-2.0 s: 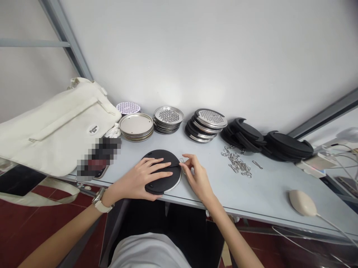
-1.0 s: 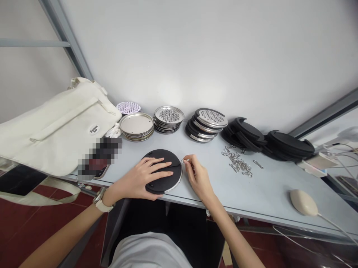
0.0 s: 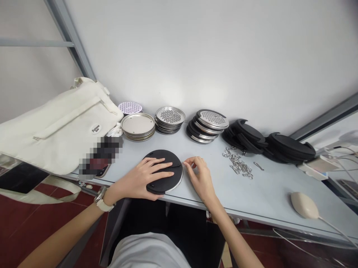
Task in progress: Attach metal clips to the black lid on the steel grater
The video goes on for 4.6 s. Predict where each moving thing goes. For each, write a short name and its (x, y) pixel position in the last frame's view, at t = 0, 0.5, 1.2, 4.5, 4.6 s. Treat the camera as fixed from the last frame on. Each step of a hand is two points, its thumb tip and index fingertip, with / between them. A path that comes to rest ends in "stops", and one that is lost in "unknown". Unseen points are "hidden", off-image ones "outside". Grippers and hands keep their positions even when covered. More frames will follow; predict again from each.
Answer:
right hand: (187, 163)/(186, 166) (190, 161)/(190, 164) (187, 163)/(183, 164) (186, 165)/(180, 159) (186, 165)/(180, 159)

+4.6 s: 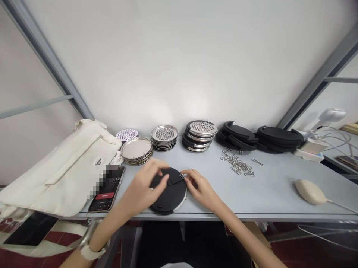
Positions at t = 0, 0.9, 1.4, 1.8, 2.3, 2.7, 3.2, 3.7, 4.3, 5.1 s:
right hand: (187, 179)/(180, 174) (186, 180)/(185, 182) (187, 181)/(188, 183) (186, 181)/(188, 185) stops

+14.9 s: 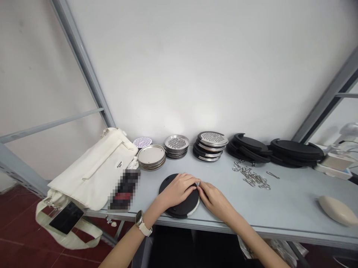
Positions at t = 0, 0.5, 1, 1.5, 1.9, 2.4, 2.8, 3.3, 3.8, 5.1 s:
round steel grater with black lid: (179, 195) (179, 195) (179, 195) (179, 194) (180, 180) (183, 174) stops
small metal clip: (198, 184) (198, 184) (197, 184) (196, 184) (196, 172) (198, 166) (196, 166) stops
left hand: (195, 187)/(202, 183) (195, 187)/(200, 183) (195, 187)/(198, 182) (195, 185)/(197, 180) (195, 173)/(197, 171) (196, 167)/(195, 166) (194, 167)/(194, 165) (194, 167)/(194, 165) (194, 168)/(195, 165) (194, 161)/(196, 162)
right hand: (199, 188)/(199, 193) (199, 188)/(200, 194) (199, 188)/(200, 194) (199, 186)/(199, 192) (197, 175)/(200, 181) (199, 168)/(200, 173) (199, 167)/(200, 171) (197, 165)/(199, 171) (197, 164)/(203, 171) (197, 164)/(199, 169)

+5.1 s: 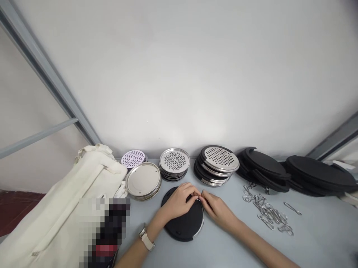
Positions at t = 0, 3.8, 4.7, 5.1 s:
left hand: (197, 195)/(200, 197) (201, 206)/(203, 201) (199, 203)/(200, 198) (198, 202)/(200, 199)

